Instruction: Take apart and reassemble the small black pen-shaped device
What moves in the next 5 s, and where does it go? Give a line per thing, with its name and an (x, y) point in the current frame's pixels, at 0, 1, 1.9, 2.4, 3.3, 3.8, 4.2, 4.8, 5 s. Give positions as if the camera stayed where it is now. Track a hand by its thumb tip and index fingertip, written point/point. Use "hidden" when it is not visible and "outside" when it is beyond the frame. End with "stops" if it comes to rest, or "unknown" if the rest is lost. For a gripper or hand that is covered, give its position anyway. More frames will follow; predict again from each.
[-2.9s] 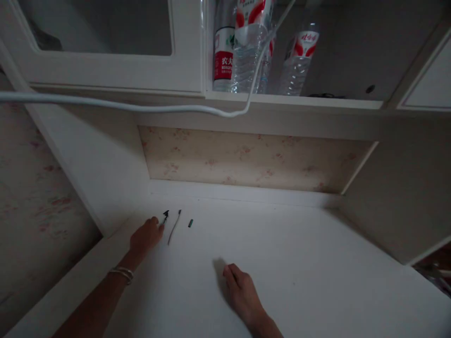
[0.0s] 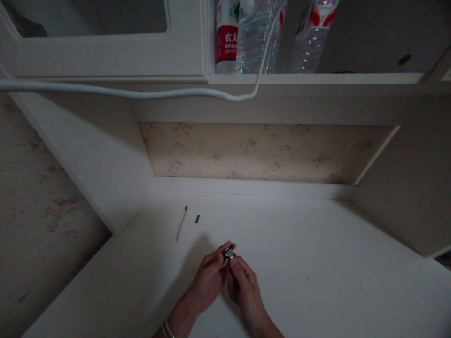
black and silver razor handle: hidden (247, 249) (240, 225) (238, 228) stops
green razor cartridge: (228, 251) (223, 248) (228, 254) (225, 248) (215, 244) (219, 244) (218, 240) stops
white toothbrush with dark bristles: (181, 223) (181, 223) (181, 223) (181, 223) (181, 223) (207, 237) (235, 251) (229, 260) (223, 265)
left hand: (222, 254)/(229, 244) (224, 256)/(221, 240) (222, 253)/(223, 249) (218, 249)/(219, 248) (207, 246)/(207, 243) (211, 248)/(213, 243) (211, 246)/(212, 240) (213, 247)/(215, 242) (214, 247)/(215, 243)

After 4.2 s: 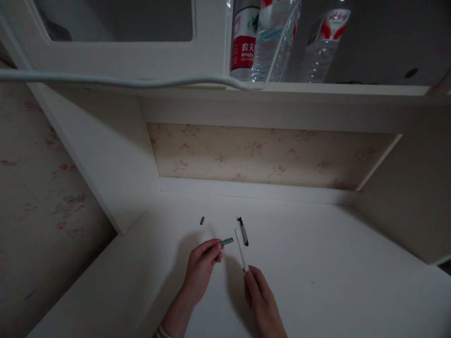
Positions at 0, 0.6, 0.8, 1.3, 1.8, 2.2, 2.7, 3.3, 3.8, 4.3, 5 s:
green razor cartridge: (227, 241) (228, 243) (229, 242) (227, 243) (229, 242) (229, 243) (230, 243) (230, 243) (233, 245) (235, 249) (239, 254)
white toothbrush with dark bristles: (242, 253) (237, 262) (231, 267) (239, 262) (230, 267) (230, 267) (233, 265) (244, 259) (298, 238) stops
left hand: (220, 247)/(221, 241) (223, 248)/(223, 244) (223, 248)/(224, 244) (223, 247)/(224, 244) (223, 248)/(224, 244) (223, 248)/(225, 245) (224, 249)/(225, 244) (224, 248)/(224, 244) (226, 250)/(226, 246) (230, 252)/(229, 248) (232, 254)/(234, 250)
right hand: (246, 274)/(240, 273) (243, 283)/(237, 282) (239, 287)/(233, 284) (243, 283)/(236, 281) (239, 285)/(232, 282) (239, 285)/(232, 284) (240, 284)/(233, 282) (254, 277)/(248, 273) (302, 246)/(300, 240) (301, 242)/(299, 245) (244, 259)/(238, 250)

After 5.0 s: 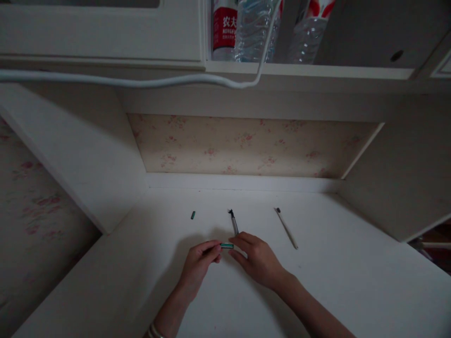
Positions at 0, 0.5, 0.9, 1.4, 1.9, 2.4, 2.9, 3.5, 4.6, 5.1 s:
black and silver razor handle: (234, 223) (234, 223) (234, 223) (234, 223) (234, 223) (234, 223) (235, 224) (237, 220) hidden (231, 269)
green razor cartridge: (227, 246) (256, 228) (292, 218) stops
green razor cartridge: (193, 215) (193, 215) (193, 215) (193, 215) (193, 215) (193, 216) (198, 222) (205, 232) (218, 243) (222, 245)
left hand: (221, 246)/(223, 242) (221, 245)/(224, 240) (224, 248)/(226, 245) (225, 251)/(228, 249) (197, 226)/(199, 224) (192, 220)/(197, 213) (199, 220)/(201, 217) (202, 233)/(205, 227) (211, 244)/(217, 238) (217, 251)/(221, 242)
right hand: (233, 250)/(227, 242) (260, 232)/(259, 232) (291, 221)/(292, 222) (293, 222)/(294, 222) (293, 231)/(292, 231) (253, 248)/(249, 255) (239, 224)/(239, 221) (237, 220)/(233, 218) unknown

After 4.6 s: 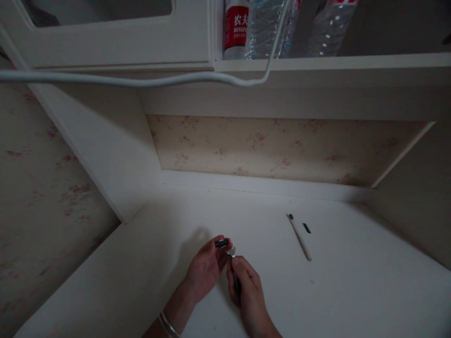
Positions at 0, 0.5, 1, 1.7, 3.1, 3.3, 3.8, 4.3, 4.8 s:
black and silver razor handle: hidden (233, 271) (234, 276) (235, 289) (231, 287) stops
green razor cartridge: (222, 243) (225, 246) (223, 252) (223, 259) stops
left hand: (215, 243)/(221, 238) (220, 251)/(226, 242) (218, 258)/(224, 250) (218, 266)/(224, 256) (216, 263)/(220, 259) (217, 265)/(222, 255) (219, 264)/(225, 258) (218, 262)/(224, 254) (218, 262)/(222, 250)

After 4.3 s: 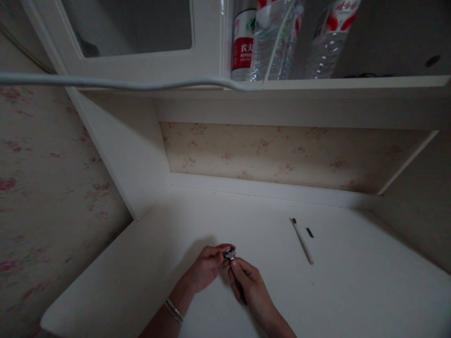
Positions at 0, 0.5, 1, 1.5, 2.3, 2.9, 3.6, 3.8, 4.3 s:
left hand: (223, 256)/(229, 250) (223, 256)/(227, 247) (224, 260)/(228, 252) (223, 263)/(228, 254) (224, 262)/(229, 256) (224, 260)/(229, 251) (221, 249)/(226, 243) stops

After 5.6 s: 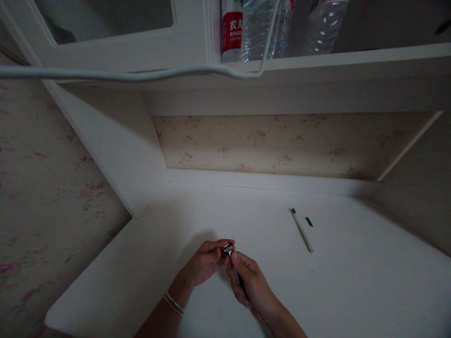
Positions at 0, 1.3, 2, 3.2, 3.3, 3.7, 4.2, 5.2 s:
left hand: (221, 251)/(227, 243) (223, 253)/(226, 243) (224, 255)/(233, 245) (223, 251)/(227, 241) (223, 252)/(228, 242) (223, 251)/(227, 242) (223, 250)/(228, 241) (226, 256)/(231, 258)

